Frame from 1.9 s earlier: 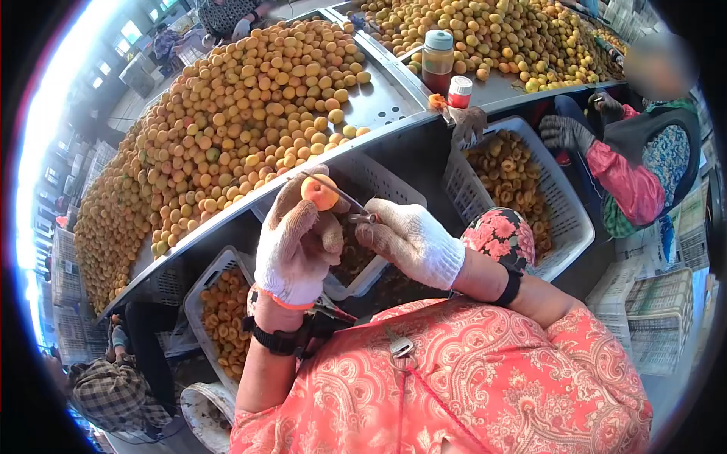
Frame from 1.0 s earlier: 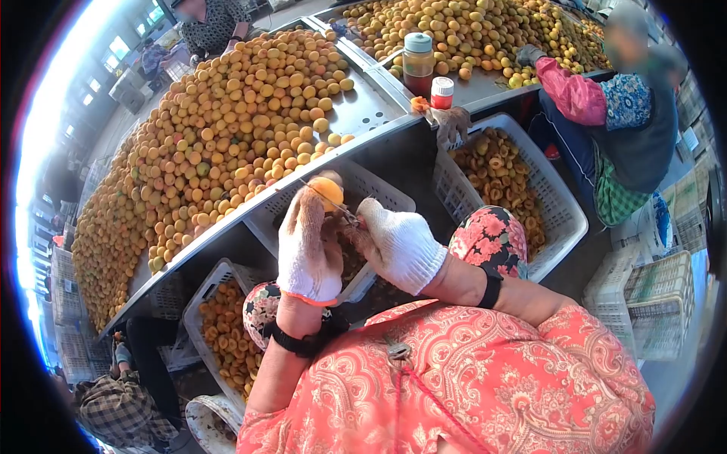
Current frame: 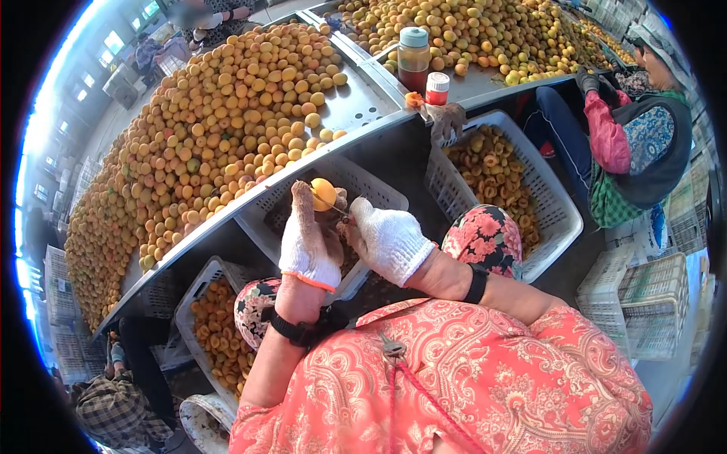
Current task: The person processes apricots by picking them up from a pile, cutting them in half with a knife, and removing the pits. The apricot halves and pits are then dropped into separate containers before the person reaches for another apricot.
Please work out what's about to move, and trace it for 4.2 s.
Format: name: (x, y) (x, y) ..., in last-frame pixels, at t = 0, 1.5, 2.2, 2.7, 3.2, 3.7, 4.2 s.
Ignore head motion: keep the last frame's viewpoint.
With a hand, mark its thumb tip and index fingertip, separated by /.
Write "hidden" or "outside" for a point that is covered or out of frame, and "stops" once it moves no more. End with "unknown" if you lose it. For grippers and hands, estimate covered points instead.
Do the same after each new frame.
red-handled knife: (345, 216) (376, 163) (363, 186) (356, 183) (359, 198) (364, 186) (367, 188)
orange apricot: (321, 194) (325, 201) (346, 198) (346, 225) (205, 316) hidden hidden
left hand: (297, 184)/(322, 186) (307, 201)/(319, 193) (345, 207)/(352, 187) (339, 212)/(343, 205) (187, 305)/(180, 306) (282, 153)/(287, 143) (283, 127)/(297, 118)
right hand: (349, 228)/(359, 218) (360, 189)/(352, 187) (359, 196)/(362, 174) (350, 196)/(351, 195) (350, 216)/(353, 219) (358, 199)/(362, 207) (362, 198)/(366, 207)

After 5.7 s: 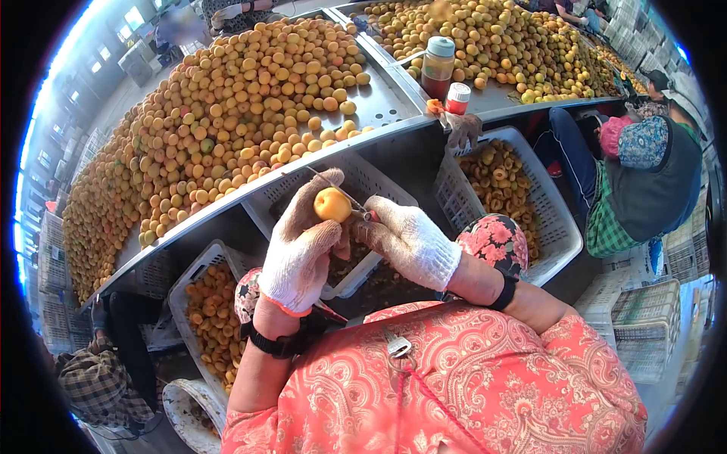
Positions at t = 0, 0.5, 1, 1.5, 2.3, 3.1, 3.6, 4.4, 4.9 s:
red-handled knife: (361, 209) (360, 224) (362, 213) (366, 217) (367, 203) (360, 153) (219, 245) (258, 246) (234, 277)
yellow-orange apricot: (333, 205) (328, 206) (340, 188) (347, 192) (354, 184) (356, 197) (240, 279) (263, 276) (245, 302)
left hand: (339, 219)/(339, 178) (338, 218)/(334, 189) (338, 195)/(337, 174) (345, 191)/(345, 176) (344, 177)/(354, 175) (350, 204)/(341, 178) (218, 274)/(228, 240) (231, 290)/(237, 248) (223, 294)/(244, 293)
right hand: (362, 229)/(372, 228) (359, 244)/(369, 234) (365, 231)/(374, 221) (366, 232)/(375, 224) (368, 221)/(377, 214) (356, 173)/(354, 179) (221, 265)/(222, 251) (256, 265)/(258, 263) (236, 303)/(225, 281)

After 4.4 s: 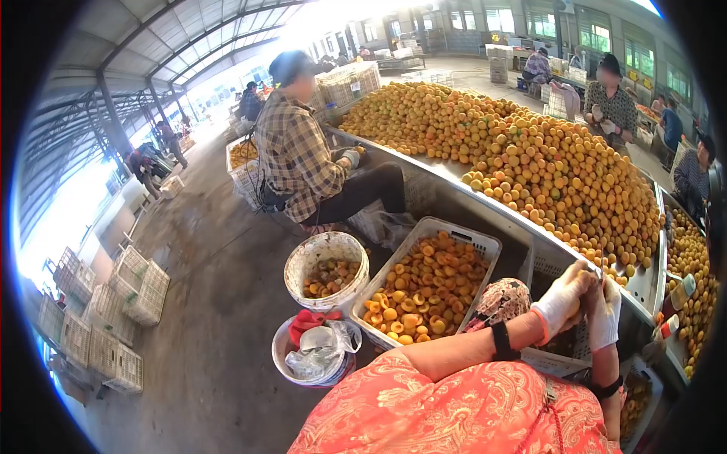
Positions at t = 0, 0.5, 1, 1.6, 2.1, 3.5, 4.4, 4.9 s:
red-handled knife: (603, 272) (593, 270) (595, 275) (648, 290) (638, 302) (632, 311) (632, 319) (639, 327)
yellow-orange apricot: (591, 284) (579, 282) (576, 286) (576, 279) (585, 291) hidden hidden hidden
left hand: (588, 271)/(591, 263) (576, 268)/(582, 279) (573, 275)/(586, 271) (581, 289)/(589, 268) (584, 299)/(590, 287) (540, 242)/(545, 243) (608, 254)/(605, 252) (634, 268)/(640, 268)
right hand: (596, 277)/(590, 278) (581, 277)/(582, 266) (581, 279)/(583, 267) (628, 276)/(619, 279) (620, 277)/(603, 293) (626, 290)/(617, 307) (625, 317)/(619, 319) (634, 328)/(630, 333)

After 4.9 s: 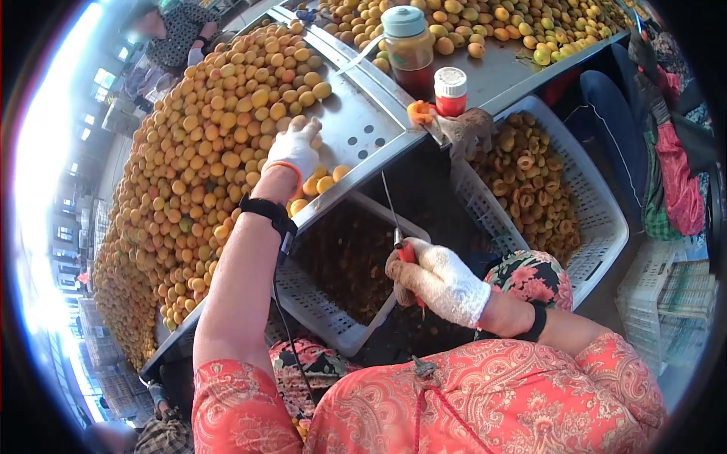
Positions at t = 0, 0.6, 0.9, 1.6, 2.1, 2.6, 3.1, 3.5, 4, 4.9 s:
red-handled knife: (400, 241) (382, 271) (334, 358) (318, 388) (310, 378) (325, 370) (325, 356) (321, 397) (302, 374) (270, 347)
pale yellow apricot: (314, 140) (276, 208) (270, 333) (268, 375) (260, 342) (267, 349) (289, 333) (273, 331) (306, 357) (296, 350)
left hand: (307, 147)/(317, 125) (286, 243)/(275, 194) (273, 390)/(254, 321) (241, 428)/(255, 358) (235, 377)/(250, 337) (259, 395)/(268, 364) (267, 369)/(293, 344) (252, 357)/(277, 341) (318, 404)/(303, 358) (300, 395)/(257, 363)
right hand: (392, 267)/(395, 275) (386, 296)/(400, 294) (341, 379)/(349, 367) (317, 416)/(339, 394) (315, 396)/(320, 369) (321, 390)/(333, 367) (324, 373)/(331, 346) (309, 422)/(338, 397) (293, 403)/(314, 378) (267, 360)/(262, 342)

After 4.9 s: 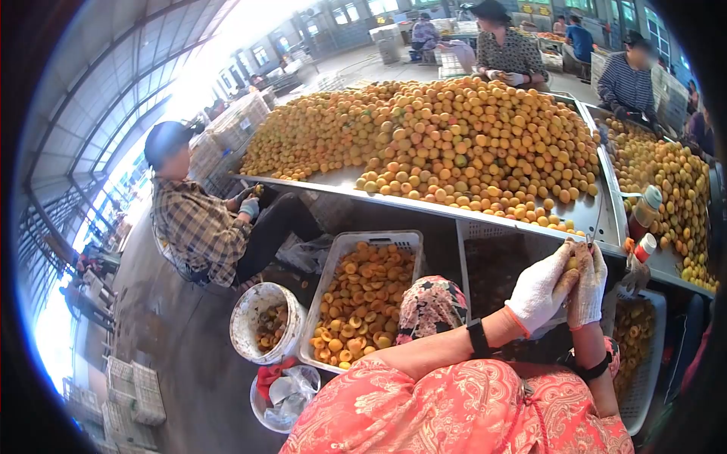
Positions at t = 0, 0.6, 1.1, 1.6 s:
red-handled knife: (590, 241) (565, 240) (553, 239) (541, 245)
pale yellow apricot: (575, 259) (554, 259) (542, 263) (531, 264)
left hand: (571, 273)/(568, 244) (549, 262)/(546, 277) (538, 261)/(541, 266) (535, 258)/(550, 274)
right hand: (583, 244)/(575, 240) (557, 241)/(552, 250) (545, 241)/(540, 243) (538, 247)/(541, 260)

